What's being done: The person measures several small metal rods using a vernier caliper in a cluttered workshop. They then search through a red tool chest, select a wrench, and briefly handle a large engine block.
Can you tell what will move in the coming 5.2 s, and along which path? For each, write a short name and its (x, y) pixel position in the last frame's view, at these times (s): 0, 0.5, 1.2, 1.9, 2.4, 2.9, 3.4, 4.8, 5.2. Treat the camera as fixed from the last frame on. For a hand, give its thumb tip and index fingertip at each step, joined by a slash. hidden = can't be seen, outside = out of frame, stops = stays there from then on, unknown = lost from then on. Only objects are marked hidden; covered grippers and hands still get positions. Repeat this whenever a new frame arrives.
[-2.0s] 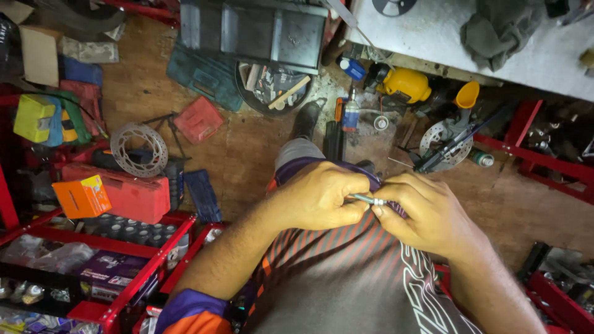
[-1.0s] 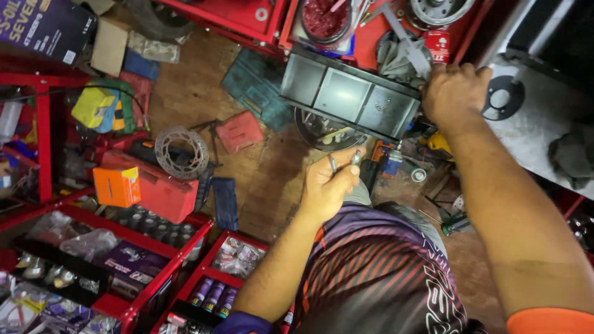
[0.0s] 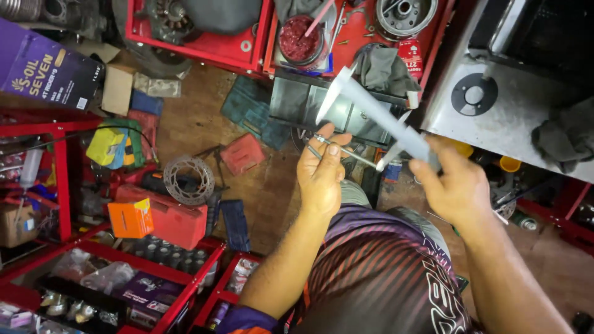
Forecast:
steel vernier caliper: (382, 117) (379, 136) (364, 140) (362, 140) (364, 139) (366, 136) (368, 135) (360, 137) (360, 133)
thin metal rod with nuts: (345, 151) (351, 153) (346, 157) (345, 158) (347, 158) (349, 153) (354, 151) (362, 143) (364, 141)
plain thin metal rod: (314, 151) (315, 152) (307, 155) (305, 157) (307, 157) (307, 153) (312, 151) (319, 142) (321, 139)
left hand: (336, 147)/(332, 129) (337, 145)/(333, 126) (327, 149)/(325, 132) (325, 151)/(317, 140) (328, 150)/(318, 150) (330, 144)/(318, 148) (336, 140)/(319, 143) (345, 133)/(328, 135) (346, 131)/(332, 128)
right hand: (418, 164)/(428, 138) (417, 173)/(430, 145) (410, 174)/(430, 145) (409, 174)/(429, 147) (413, 172)/(429, 144) (416, 168)/(431, 141) (419, 164)/(434, 139) (424, 163)/(445, 135) (444, 159)/(451, 132)

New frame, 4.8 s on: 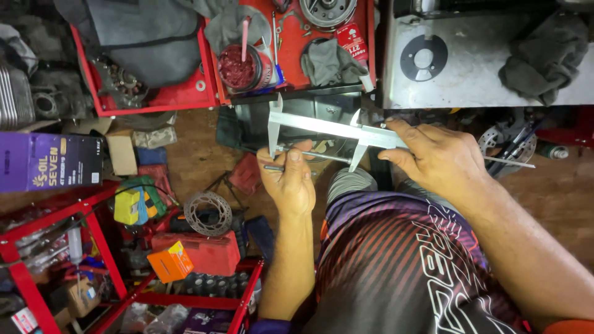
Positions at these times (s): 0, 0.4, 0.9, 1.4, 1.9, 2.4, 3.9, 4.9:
right hand: (383, 154)/(394, 120) (394, 149)/(394, 119) (395, 149)/(397, 119) (390, 154)/(398, 123) (388, 157)/(396, 126) stops

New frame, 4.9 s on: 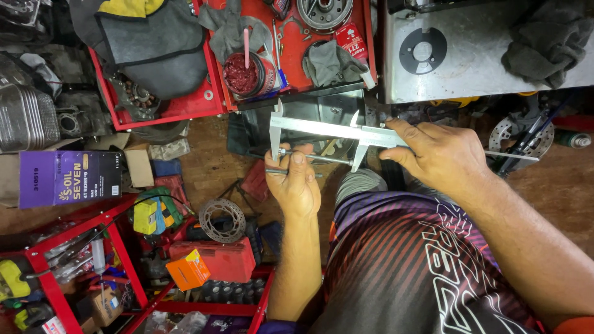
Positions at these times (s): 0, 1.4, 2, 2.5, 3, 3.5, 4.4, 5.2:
steel vernier caliper: (340, 132) (329, 63) (329, 63) (329, 63) hidden hidden hidden hidden
thin metal rod with nuts: (316, 158) (327, 129) (380, 135) (398, 159) hidden hidden outside outside
plain thin metal rod: (281, 173) (314, 144) (351, 142) hidden hidden hidden outside outside
left hand: (298, 155)/(284, 147) (340, 135)/(329, 125) (376, 135)/(378, 128) (393, 155)/(394, 154) (446, 143)/(447, 135) outside/(592, 179) outside outside
right hand: (387, 150)/(388, 122) (338, 139)/(327, 126) (391, 141)/(388, 136) (402, 161)/(398, 157) (482, 173)/(490, 165) outside outside outside

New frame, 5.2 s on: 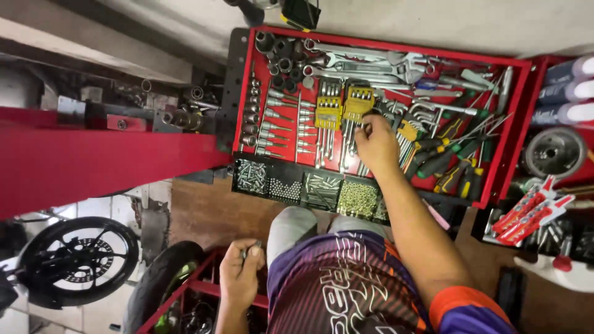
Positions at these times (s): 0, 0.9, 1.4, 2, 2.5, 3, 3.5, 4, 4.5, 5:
thin metal rod with nuts: (257, 245) (233, 208) (231, 202) (246, 213) (260, 223) (264, 226) (267, 222) (267, 219) (257, 209) (250, 212)
plain thin metal rod: (243, 255) (217, 215) (213, 210) (217, 207) (235, 222) (235, 229) (238, 221) (238, 215) (236, 213) (232, 220)
long offset ring wrench: hidden hidden hidden hidden (317, 221) (318, 230) (338, 257) (320, 267) (391, 105) hidden
left hand: (255, 247)/(257, 244) (230, 213)/(233, 209) (227, 209)/(230, 205) (233, 205)/(235, 201) (254, 227)/(259, 218) (259, 229)/(258, 220) (261, 226)/(264, 217) (259, 221)/(260, 215) (253, 212)/(255, 208) (247, 218)/(249, 214)
right hand: (359, 129)/(364, 119) (370, 83)/(367, 82) (389, 91)/(386, 75) (414, 93)/(402, 75) (324, 216)/(341, 226) (324, 229)/(335, 240) (319, 246)/(327, 240) (294, 260)/(302, 249) (398, 113)/(400, 117) (363, 71)/(363, 63)

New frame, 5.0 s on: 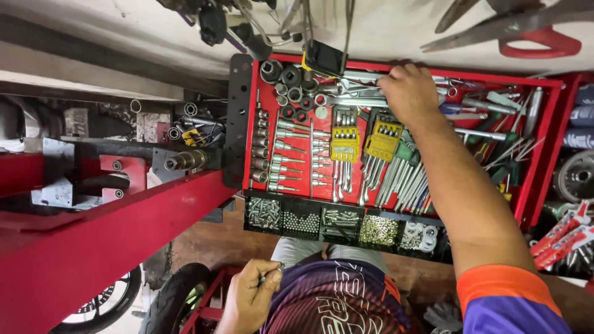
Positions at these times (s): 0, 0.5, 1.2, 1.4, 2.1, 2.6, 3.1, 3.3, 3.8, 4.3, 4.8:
thin metal rod with nuts: (279, 266) (277, 261) (279, 264) (280, 263) (271, 270) (275, 278) (263, 286) (264, 283) (269, 277) (287, 268) (288, 266)
plain thin metal rod: (261, 278) (258, 272) (261, 276) (262, 275) (254, 284) (256, 290) (246, 298) (245, 296) (249, 289) (266, 278) (269, 272)
long offset ring wrench: hidden hidden hidden hidden hidden hidden hidden (372, 60) (420, 97) hidden hidden
wrench set in yellow holder: (382, 141) (382, 141) (382, 141) (382, 141) (382, 141) (382, 141) (382, 141) (382, 141) (382, 141) (393, 139) (408, 198)
left hand: (278, 275)/(278, 268) (274, 268)/(275, 261) (278, 272)/(277, 265) (278, 272)/(277, 265) (269, 278)/(268, 270) (273, 286)/(273, 281) (262, 293)/(262, 288) (263, 291)/(264, 285) (267, 284)/(266, 276) (283, 276)/(282, 269) (285, 272)/(283, 267)
right hand: (383, 96)/(383, 88) (450, 96)/(449, 92) (400, 103)/(396, 74) (398, 109)/(393, 77) (361, 96)/(358, 96) (360, 100)/(361, 90) (358, 95)/(360, 89) (366, 75)/(367, 74) (410, 103)/(414, 113) (386, 166)/(370, 141) (399, 194)/(402, 173)

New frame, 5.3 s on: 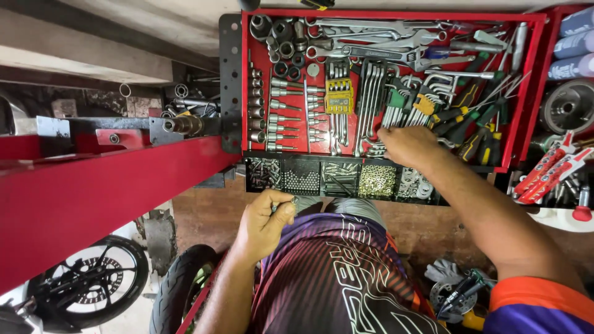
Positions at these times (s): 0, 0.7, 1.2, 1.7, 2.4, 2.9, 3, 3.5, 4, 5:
thin metal rod with nuts: (293, 200) (289, 207) (294, 201) (310, 199) (408, 280) (439, 333) outside (411, 333) (408, 332) (435, 307)
plain thin metal rod: (274, 208) (269, 215) (273, 206) (287, 193) (383, 283) outside outside outside (382, 333) (410, 315)
long offset ring wrench: hidden hidden (381, 144) (342, 251) outside outside outside outside outside (440, 307)
small combination wrench: hidden hidden hidden hidden (434, 317) outside outside outside outside (435, 322)
wrench set in yellow holder: (382, 148) (394, 119) (379, 130) stops
left hand: (291, 204)/(295, 199) (285, 211)/(289, 205) (289, 205)/(293, 199) (304, 198)/(308, 200) (402, 291)/(406, 272) outside/(442, 323) outside/(444, 329) outside/(418, 327) outside/(414, 327) (427, 317)/(438, 300)
right hand: (387, 157)/(386, 141) (366, 146)/(364, 138) (375, 144)/(376, 141) (357, 268)/(362, 267) outside outside/(486, 322) outside outside/(444, 333) outside/(439, 313) (430, 318)/(471, 304)

